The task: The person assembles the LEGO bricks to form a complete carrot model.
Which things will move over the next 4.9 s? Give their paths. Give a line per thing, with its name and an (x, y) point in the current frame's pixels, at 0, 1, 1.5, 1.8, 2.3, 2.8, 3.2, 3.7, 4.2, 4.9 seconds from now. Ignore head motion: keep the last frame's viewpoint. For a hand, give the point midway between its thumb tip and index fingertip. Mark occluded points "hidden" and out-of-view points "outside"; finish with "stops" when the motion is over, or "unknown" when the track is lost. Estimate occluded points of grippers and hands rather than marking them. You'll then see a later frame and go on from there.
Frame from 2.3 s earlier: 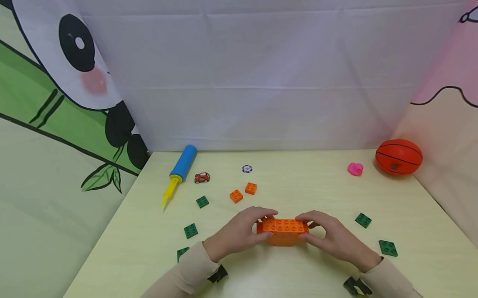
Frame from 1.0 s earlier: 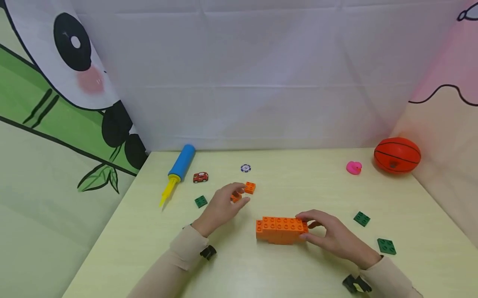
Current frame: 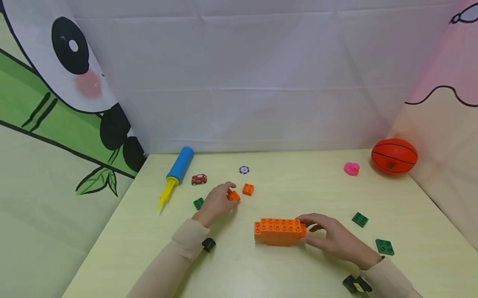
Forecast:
small orange brick: (234, 197) (289, 215) stops
small orange brick: (248, 190) (248, 190) (248, 190) (248, 190) (248, 190) (248, 190) (250, 189) (257, 194) (274, 215) (277, 216)
left hand: (231, 193) (286, 214) (287, 215) (288, 214) (284, 207) (249, 182) (246, 186) (255, 190) (272, 212) (274, 214)

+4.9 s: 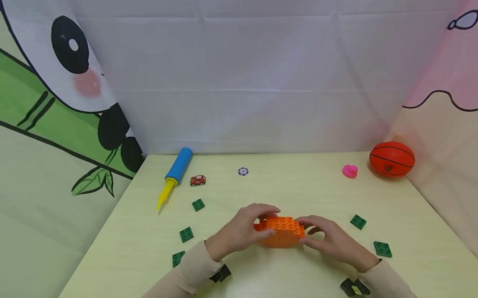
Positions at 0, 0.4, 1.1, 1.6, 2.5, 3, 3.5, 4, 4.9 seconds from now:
green square plate: (178, 258) (178, 258) (178, 258) (183, 258) (265, 220) stops
green square plate: (186, 234) (186, 234) (186, 234) (186, 234) (186, 234) (186, 234) (186, 234) (195, 229) (208, 221)
left hand: (271, 220) (267, 219) (183, 252) (187, 253) (265, 217) (265, 218) (263, 217) (203, 222) (206, 219)

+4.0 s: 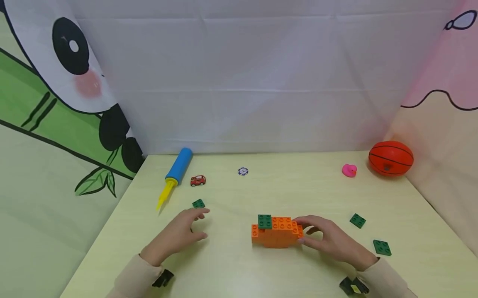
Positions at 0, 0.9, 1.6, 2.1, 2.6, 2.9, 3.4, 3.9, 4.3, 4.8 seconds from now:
green square plate: (196, 229) (209, 221) (278, 216) (279, 221) stops
green square plate: (382, 248) (382, 248) (382, 248) (382, 248) (382, 248) (382, 248) (382, 248) (380, 244) (333, 222) (290, 221)
left hand: (204, 222) (207, 218) (274, 214) (275, 218) (276, 218) (276, 217) (274, 218) (259, 219) stops

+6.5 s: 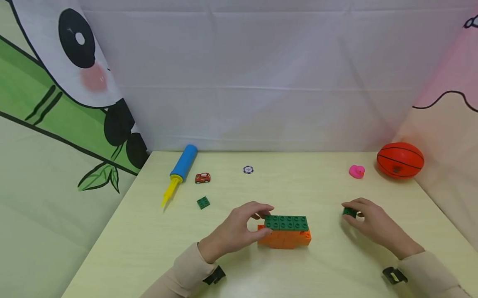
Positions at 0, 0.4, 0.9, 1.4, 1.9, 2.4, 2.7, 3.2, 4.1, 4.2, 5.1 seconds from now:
orange brick carrot body: (285, 238) (284, 239) (285, 239) (284, 238) (284, 237) (283, 238) (283, 238) (283, 238) (283, 238) (283, 237) (282, 225)
green square plate: (272, 222) (272, 222) (272, 222) (272, 222) (272, 222) (272, 222) (272, 222) (272, 222) (272, 222) (272, 222) (272, 204)
green square plate: (286, 223) (286, 223) (286, 223) (286, 223) (286, 223) (286, 223) (286, 223) (286, 223) (286, 223) (286, 223) (283, 204)
green square plate: (301, 223) (301, 223) (301, 223) (301, 223) (301, 223) (301, 223) (301, 223) (301, 223) (301, 223) (301, 223) (294, 204)
green square plate: (350, 213) (316, 217) (309, 223) (307, 222) (307, 222) (307, 222) (307, 222) (307, 222) (307, 221) (307, 221) (303, 202)
green square plate: (203, 202) (203, 202) (203, 202) (203, 202) (203, 201) (219, 203) (245, 209) (263, 218) (263, 219) (263, 219) (263, 199)
left hand: (266, 220) (266, 220) (266, 220) (257, 212) (201, 197) (217, 198) (243, 206) (262, 217) (261, 213) (259, 217) (254, 211)
right hand: (334, 211) (302, 216) (294, 222) stops

